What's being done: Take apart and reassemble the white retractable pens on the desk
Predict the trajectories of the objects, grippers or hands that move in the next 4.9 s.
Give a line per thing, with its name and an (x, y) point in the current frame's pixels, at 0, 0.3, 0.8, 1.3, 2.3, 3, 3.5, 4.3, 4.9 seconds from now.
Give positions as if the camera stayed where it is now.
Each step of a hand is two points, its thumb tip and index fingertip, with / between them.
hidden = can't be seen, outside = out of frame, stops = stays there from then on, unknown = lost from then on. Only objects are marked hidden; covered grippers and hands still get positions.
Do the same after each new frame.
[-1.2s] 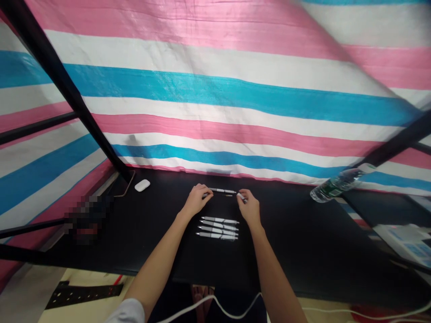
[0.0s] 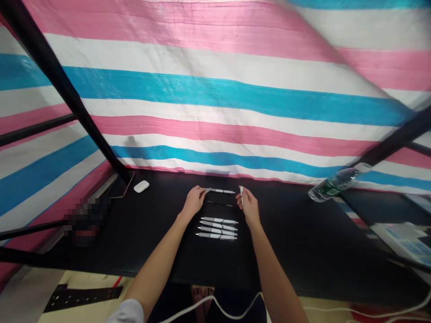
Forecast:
thin black ink refill: (220, 204) (220, 204) (220, 204) (220, 204) (220, 204) (220, 204) (219, 203) (222, 192) (222, 190)
left hand: (207, 191)/(209, 191) (204, 185)/(207, 183) (205, 184)/(205, 184) (210, 190)/(206, 188) (203, 192)/(206, 190) (202, 195)/(205, 191) (209, 201)/(210, 201) (215, 194)/(215, 195) (211, 188)/(211, 192)
right hand: (242, 190)/(239, 187) (245, 188)/(242, 188) (243, 190)/(240, 187) (238, 192)/(240, 191) (237, 196)/(237, 195) (235, 200)/(235, 197) (230, 200)/(228, 200) (231, 194)/(231, 194) (238, 190)/(235, 191)

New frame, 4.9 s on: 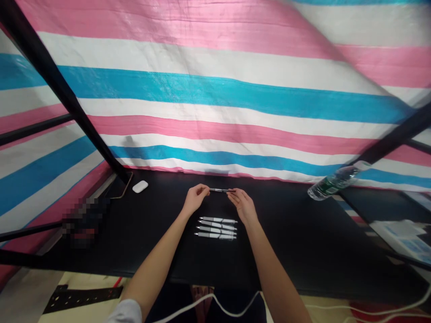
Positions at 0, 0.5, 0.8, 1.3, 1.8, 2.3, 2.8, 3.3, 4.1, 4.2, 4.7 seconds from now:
white pen barrel: hidden hidden hidden hidden hidden hidden hidden (247, 205) (234, 195) (235, 191) (232, 188)
left hand: (210, 188)/(210, 191) (211, 190)/(209, 190) (214, 193)/(211, 191) (216, 196)/(214, 194) (201, 193)/(202, 191) (206, 185)/(209, 188) (211, 191)/(211, 189) (215, 193)/(214, 191) (207, 186)/(208, 185) stops
right hand: (237, 189)/(234, 190) (239, 189)/(237, 190) (236, 189)/(234, 190) (232, 191)/(229, 192) (240, 189)/(238, 190) (240, 189)/(239, 189) (238, 189)/(236, 190) (227, 194)/(224, 193) (234, 197)/(236, 198) (233, 194)/(237, 195) (238, 191)/(237, 189)

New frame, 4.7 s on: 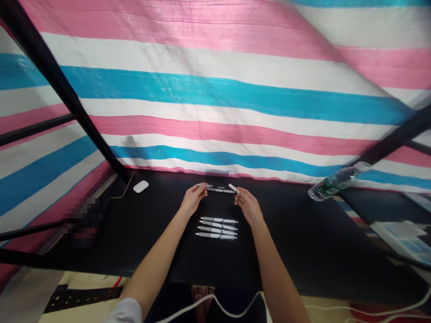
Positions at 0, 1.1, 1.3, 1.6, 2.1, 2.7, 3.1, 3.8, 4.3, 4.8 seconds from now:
white pen barrel: (233, 188) (233, 189) (230, 191) (230, 191) stops
grey pen grip section: (202, 186) (203, 185) (203, 185) (204, 186) (209, 191) (213, 192) stops
left hand: (206, 184)/(206, 185) (204, 183)/(205, 184) (205, 183)/(206, 185) (206, 184)/(207, 185) (213, 189)/(213, 189) stops
right hand: (239, 191)/(238, 189) (240, 191)/(239, 190) (237, 191)/(235, 191) (236, 191)/(235, 192) (230, 193)/(230, 193) (234, 191)/(232, 192) stops

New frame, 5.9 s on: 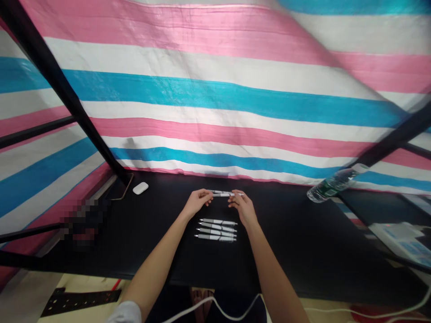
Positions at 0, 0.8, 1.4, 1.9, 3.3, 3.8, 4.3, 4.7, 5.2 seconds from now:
white pen barrel: (227, 195) (230, 196) (243, 199) (246, 198) (227, 212) (228, 215) (228, 218) stops
grey pen grip section: (216, 195) (217, 200) (230, 204) (233, 201) (214, 211) (214, 213) (213, 215) (211, 215) (210, 217)
left hand: (214, 194)/(213, 196) (211, 190)/(212, 192) (208, 187)/(210, 191) (208, 188)/(210, 192) (218, 212)/(219, 212) (219, 215)/(220, 214) (219, 214)/(221, 215) (220, 213)/(221, 213) (207, 196)/(208, 190)
right hand: (235, 192)/(233, 192) (237, 191)/(235, 192) (256, 189)/(248, 192) (262, 191)/(257, 199) (237, 197)/(235, 198) (237, 196)/(235, 198) (237, 195)/(235, 198) (239, 197)/(236, 196) (234, 198)/(232, 192)

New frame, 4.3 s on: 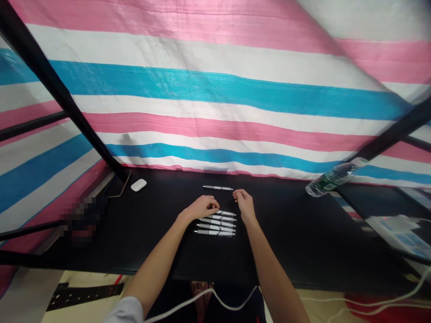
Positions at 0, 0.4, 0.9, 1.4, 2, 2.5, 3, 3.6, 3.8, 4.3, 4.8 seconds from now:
left hand: (218, 209)/(220, 211) (219, 209)/(221, 209) (206, 192)/(207, 186) (208, 187)/(209, 185) (207, 183)/(205, 191) (210, 186)/(207, 188) (211, 186)/(207, 195) (212, 188)/(212, 191) (213, 190)/(213, 189) (212, 188)/(211, 194) (211, 187)/(211, 193)

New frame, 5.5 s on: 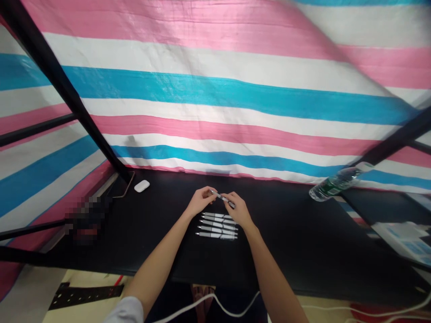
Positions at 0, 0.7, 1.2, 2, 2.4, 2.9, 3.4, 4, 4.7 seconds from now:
white pen barrel: (228, 201) (232, 198) (230, 200) (243, 197) (242, 197) (241, 198) (241, 198) (239, 192) (236, 192)
grey pen grip section: (213, 191) (203, 191) hidden hidden hidden (205, 188) (202, 187) (203, 188) (197, 186)
thin black ink refill: (220, 196) (222, 192) (219, 195) (225, 203) (222, 197) stops
left hand: (218, 195)/(217, 193) (202, 193)/(202, 193) (212, 195)/(216, 190) (214, 201)/(215, 202) (211, 196)/(213, 196) (206, 189)/(208, 189) (204, 183)/(205, 183) (208, 188)/(203, 188) (198, 186)/(199, 184)
right hand: (225, 201)/(219, 195) (231, 198)/(224, 194) (229, 199)/(221, 196) (244, 189)/(241, 186) (245, 189)/(238, 187) (242, 189)/(238, 189) (241, 190)/(238, 188) (237, 194)/(238, 191) (236, 194)/(237, 193)

